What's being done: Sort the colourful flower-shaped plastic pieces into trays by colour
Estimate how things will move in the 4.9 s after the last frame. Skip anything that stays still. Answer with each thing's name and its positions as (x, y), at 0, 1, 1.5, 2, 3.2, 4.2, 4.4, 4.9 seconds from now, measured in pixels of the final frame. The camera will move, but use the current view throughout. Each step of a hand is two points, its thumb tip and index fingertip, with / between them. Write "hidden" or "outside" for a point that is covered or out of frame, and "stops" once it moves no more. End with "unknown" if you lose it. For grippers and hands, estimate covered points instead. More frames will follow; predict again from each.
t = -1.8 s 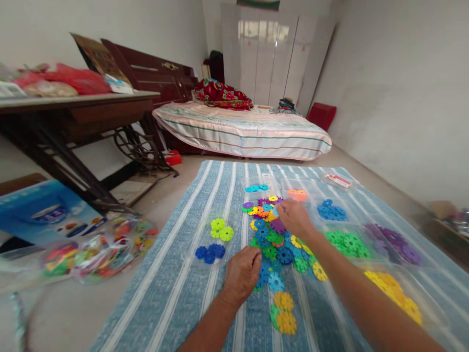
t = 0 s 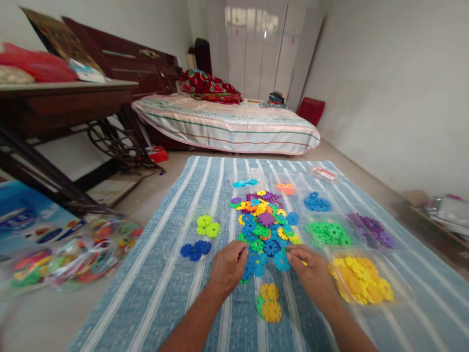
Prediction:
light blue flower piece: (282, 260) (257, 179) (253, 184) (253, 184) hidden hidden hidden hidden
yellow flower piece: (272, 311) (272, 311) (272, 311) (272, 311) (272, 311) (268, 314) (273, 316) (342, 284)
right hand: (289, 254)/(288, 265) (262, 178)/(264, 188) (272, 219)/(274, 229) (280, 293)/(274, 284) (277, 288)/(278, 294) (273, 317)/(265, 311) (278, 321)/(270, 312) (337, 290)/(340, 293)

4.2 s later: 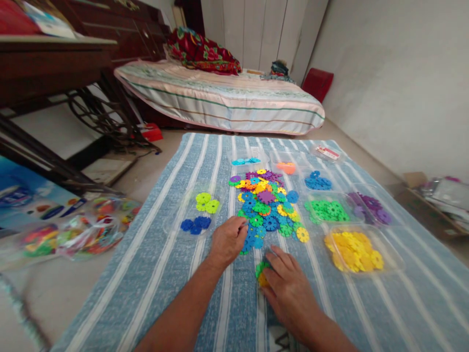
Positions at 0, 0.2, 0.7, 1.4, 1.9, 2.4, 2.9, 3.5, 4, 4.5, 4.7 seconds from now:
yellow flower piece: (264, 280) (269, 281) (335, 254) hidden hidden hidden hidden hidden hidden hidden hidden
green flower piece: (260, 271) (260, 271) (260, 271) (260, 269) (343, 217) hidden hidden hidden hidden hidden hidden
blue flower piece: hidden hidden hidden hidden hidden (256, 243) (257, 240) (258, 241) (324, 184) hidden hidden
blue flower piece: hidden hidden hidden hidden hidden hidden hidden hidden (263, 242) (267, 243) (280, 227)
left hand: (245, 227)/(248, 225) (245, 227)/(247, 225) (245, 228)/(248, 226) (246, 225)/(247, 225) (246, 227)/(248, 228) (248, 230)/(251, 228) (250, 231)/(251, 231) (251, 233)/(252, 233) stops
right hand: (268, 282)/(261, 277) (273, 285)/(265, 278) (330, 260)/(332, 262) (259, 275)/(258, 264) (329, 212)/(328, 214) (256, 248)/(255, 237) (261, 241)/(258, 238) (258, 246)/(255, 239) (311, 187)/(313, 185) (264, 246)/(265, 244) (284, 220)/(286, 226)

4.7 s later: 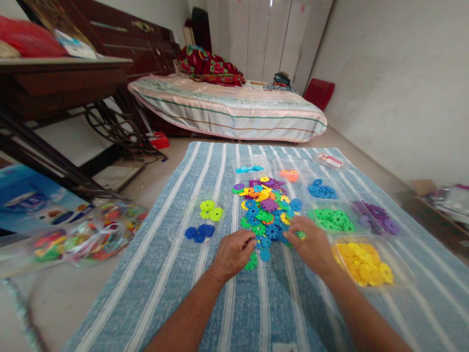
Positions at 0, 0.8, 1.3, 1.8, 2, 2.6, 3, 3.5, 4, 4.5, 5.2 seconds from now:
light blue flower piece: hidden (268, 251) (276, 237) (255, 164) (256, 169) (256, 169) hidden hidden hidden hidden hidden
green flower piece: (251, 262) (251, 262) (251, 262) (251, 262) (251, 262) (250, 266) (265, 267) (310, 237) hidden hidden hidden
left hand: (254, 242)/(256, 244) (254, 240)/(257, 244) (253, 241)/(255, 245) (251, 242)/(252, 250) (252, 243)/(254, 249) (245, 268)/(245, 264) (263, 263)/(262, 265) (273, 246)/(273, 249) (267, 236)/(268, 239) (262, 225)/(262, 229) (259, 230)/(257, 224)
right hand: (288, 229)/(290, 235) (265, 254)/(266, 247) (278, 243)/(273, 246) (257, 157)/(259, 165) (259, 167)/(259, 175) (298, 250)/(293, 246) (285, 261)/(282, 254) (318, 236)/(313, 236) (304, 247)/(299, 242) (309, 250)/(300, 250) (297, 252)/(293, 254)

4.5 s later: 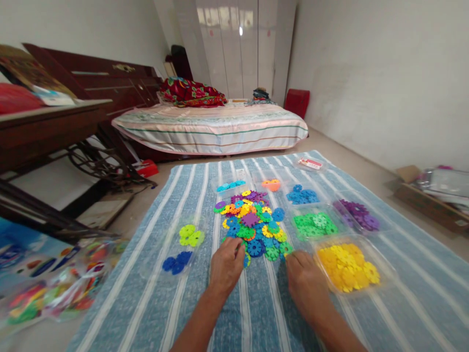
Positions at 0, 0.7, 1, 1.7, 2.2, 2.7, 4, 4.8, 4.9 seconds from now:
left hand: (243, 245)/(245, 250) (241, 251)/(240, 244) (245, 253)/(240, 241) (251, 261)/(254, 251) (251, 258)/(252, 247) (250, 257)/(252, 246) (248, 254)/(250, 247) (240, 253)/(243, 245) (241, 253)/(244, 245)
right hand: (294, 264)/(285, 266) (279, 269)/(277, 272) (281, 262)/(277, 260) (282, 263)/(276, 253) (280, 265)/(276, 256) (279, 268)/(276, 257) (262, 245)/(260, 251) (253, 257)/(252, 249) (253, 256)/(252, 252)

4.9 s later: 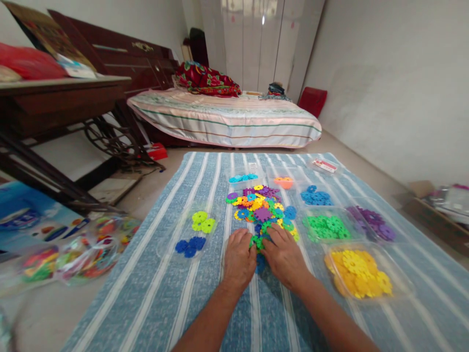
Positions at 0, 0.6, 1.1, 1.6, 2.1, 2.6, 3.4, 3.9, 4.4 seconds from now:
green flower piece: (268, 237) (313, 238) hidden hidden hidden hidden hidden hidden hidden
green flower piece: hidden hidden (265, 242) (292, 231) hidden hidden hidden hidden hidden
blue flower piece: hidden hidden hidden hidden (270, 241) (281, 238) (323, 196) hidden hidden
blue flower piece: hidden hidden hidden hidden hidden hidden hidden (278, 246) (324, 200)
left hand: (251, 244)/(254, 237) (254, 246)/(253, 239) (258, 245)/(261, 248) (251, 242)/(255, 234) (253, 243)/(258, 237) (254, 243)/(259, 239) (254, 245)/(259, 241) (258, 247)/(260, 242) (258, 248)/(261, 247)
right hand: (264, 248)/(262, 244) (305, 229)/(303, 226) (268, 246)/(262, 248) (291, 238)/(288, 232) (269, 244)/(273, 239) (280, 238)/(283, 249) (316, 192)/(317, 192) (278, 253)/(279, 252) (312, 202)/(312, 200)

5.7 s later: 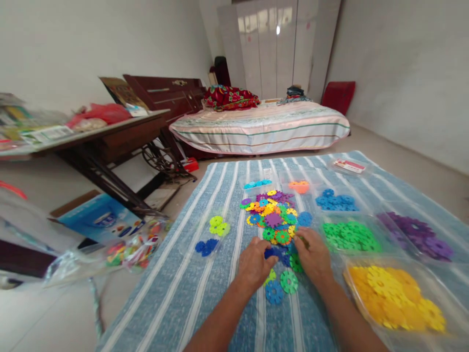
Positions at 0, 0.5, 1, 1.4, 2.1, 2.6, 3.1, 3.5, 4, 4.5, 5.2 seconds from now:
dark blue flower piece: (270, 253) (268, 252) (265, 241) hidden hidden hidden (263, 255) (255, 250) (205, 238) stops
dark blue flower piece: hidden hidden (273, 254) (270, 256) (264, 260) (266, 254) (266, 254) (266, 254) (266, 254) (266, 254) (284, 256)
left hand: (274, 258)/(271, 250) (268, 256)/(271, 256) (266, 246)/(270, 247) (274, 261)/(275, 255) (261, 261)/(263, 260) (257, 257)/(260, 256) (265, 263)/(264, 252) (261, 257)/(257, 256) (201, 246)/(205, 242) (254, 250)/(253, 253) (284, 265)/(287, 260)

